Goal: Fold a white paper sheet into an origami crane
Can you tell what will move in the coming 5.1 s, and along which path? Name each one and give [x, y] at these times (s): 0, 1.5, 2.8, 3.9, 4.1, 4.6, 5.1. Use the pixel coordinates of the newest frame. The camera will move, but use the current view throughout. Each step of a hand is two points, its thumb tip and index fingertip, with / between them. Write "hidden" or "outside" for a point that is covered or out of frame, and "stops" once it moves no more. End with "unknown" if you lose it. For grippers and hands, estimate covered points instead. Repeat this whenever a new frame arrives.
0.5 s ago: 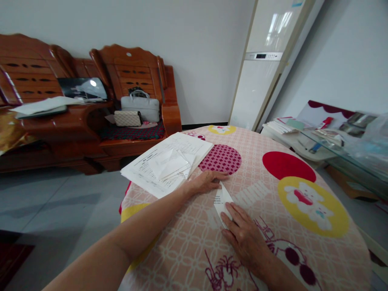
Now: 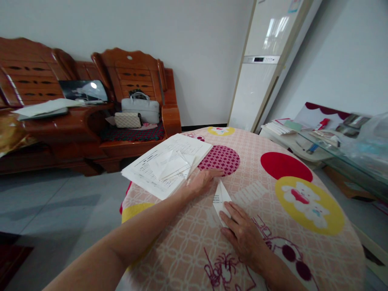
white folded origami paper: [222, 203] [225, 209] [224, 207] [222, 200] [224, 197] [214, 204] [216, 208]
left hand: [214, 180]/[226, 175] [220, 204]/[230, 198] [220, 203]/[223, 179] [224, 196]/[221, 175] [224, 192]/[223, 190] [212, 199]/[217, 201] [213, 206]/[217, 206]
right hand: [225, 227]/[219, 213] [247, 232]/[231, 226] [230, 200]/[232, 203] [226, 196]/[230, 203] [229, 193]/[230, 200] [221, 216]/[216, 213] [221, 218]/[220, 222]

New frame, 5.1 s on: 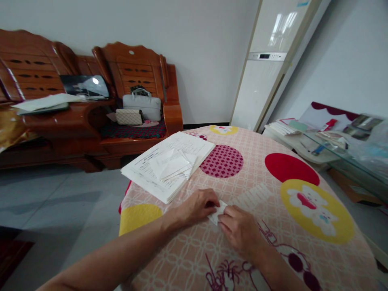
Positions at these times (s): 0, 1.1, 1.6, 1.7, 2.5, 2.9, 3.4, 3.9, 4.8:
white folded origami paper: [218, 212] [229, 211] [230, 211] [230, 211] [232, 215] [232, 216] [231, 213] stops
left hand: [215, 209]/[219, 209] [219, 217]/[230, 205] [218, 218]/[231, 204] [218, 218]/[231, 205] [227, 226]/[235, 212] [227, 226]/[235, 212] [225, 223]/[235, 212] [220, 220]/[232, 206] [220, 223]/[232, 210]
right hand: [223, 222]/[222, 227] [243, 214]/[231, 210] [241, 210]/[232, 210] [241, 210]/[232, 210] [251, 218]/[247, 220] [251, 222]/[247, 224] [252, 221]/[248, 223] [252, 214]/[248, 218] [245, 210]/[234, 205]

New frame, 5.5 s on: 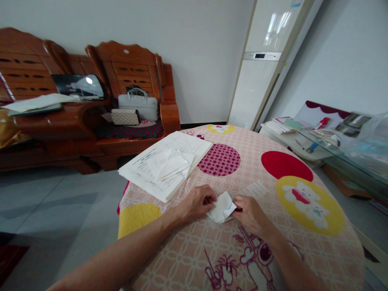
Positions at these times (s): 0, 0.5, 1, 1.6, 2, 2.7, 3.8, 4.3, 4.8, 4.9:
white folded origami paper: [222, 208] [222, 208] [225, 211] [224, 211] [225, 211] [225, 210] [224, 210] [222, 209] [214, 212] [214, 213]
left hand: [212, 205]/[216, 203] [211, 209]/[218, 209] [217, 215]/[221, 215] [217, 216]/[216, 214] [215, 216]/[215, 213] [213, 214]/[215, 213] [209, 210]/[221, 204] [210, 210]/[219, 205] [218, 194]/[211, 204] [220, 196]/[210, 204]
right hand: [232, 211]/[230, 217] [230, 219]/[222, 217] [232, 219]/[221, 218] [229, 226]/[219, 226] [232, 231]/[221, 230] [230, 228]/[220, 228] [229, 211]/[229, 214] [229, 209]/[223, 206] [221, 214]/[213, 201] [220, 213]/[213, 203]

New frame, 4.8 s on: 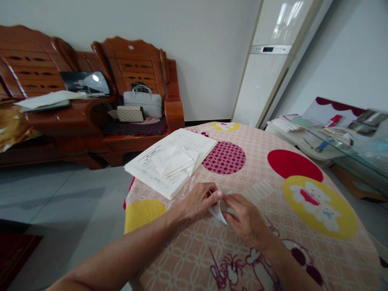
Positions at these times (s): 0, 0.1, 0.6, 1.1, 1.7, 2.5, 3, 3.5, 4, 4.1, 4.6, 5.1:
left hand: [224, 193]/[216, 202] [226, 195]/[215, 202] [218, 193]/[217, 196] [224, 192]/[222, 195] [223, 196]/[227, 196] [211, 208]/[214, 206] [214, 203]/[213, 206] [209, 202]/[210, 206] [205, 200]/[205, 202] [204, 200]/[203, 202] [204, 202]/[198, 202] [205, 207]/[201, 205]
right hand: [226, 212]/[218, 199] [225, 212]/[218, 201] [227, 224]/[224, 220] [229, 219]/[226, 220] [224, 217]/[225, 225] [238, 212]/[230, 205] [237, 215]/[233, 213] [239, 214]/[234, 216] [239, 214]/[236, 219] stops

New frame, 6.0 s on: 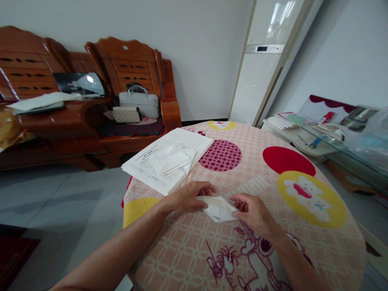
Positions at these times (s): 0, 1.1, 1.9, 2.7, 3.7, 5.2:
white folded origami paper: [218, 209] [225, 208] [223, 206] [224, 210] [230, 211] [216, 205]
left hand: [205, 206]/[215, 193] [219, 196]/[218, 194] [216, 195]/[222, 189] [219, 204]/[222, 205] [218, 210]/[227, 206] [207, 189]/[206, 192]
right hand: [236, 213]/[229, 200] [225, 209]/[224, 220] [231, 210]/[226, 194] [236, 215]/[226, 204] [243, 216]/[238, 213] [232, 212]/[219, 208]

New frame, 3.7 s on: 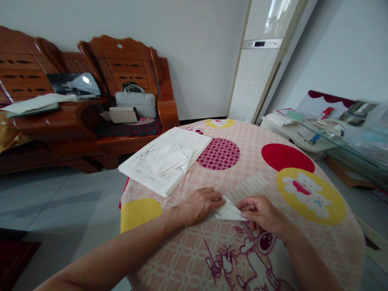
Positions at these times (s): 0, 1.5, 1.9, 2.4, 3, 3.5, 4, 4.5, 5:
white folded origami paper: [229, 210] [215, 205] stops
left hand: [217, 209]/[226, 205] [205, 189]/[204, 192] [206, 190]/[202, 193] [205, 195]/[201, 197] [206, 195]/[202, 197] [206, 196]/[202, 198] [204, 196]/[202, 198] [209, 200]/[209, 201] [208, 198]/[205, 200]
right hand: [241, 215]/[237, 211] [230, 211]/[218, 207] [231, 212]/[218, 208] [230, 211]/[218, 209] [227, 222]/[225, 229] [225, 225]/[223, 230] [225, 214]/[220, 216] [224, 213]/[218, 211] [224, 214]/[219, 215]

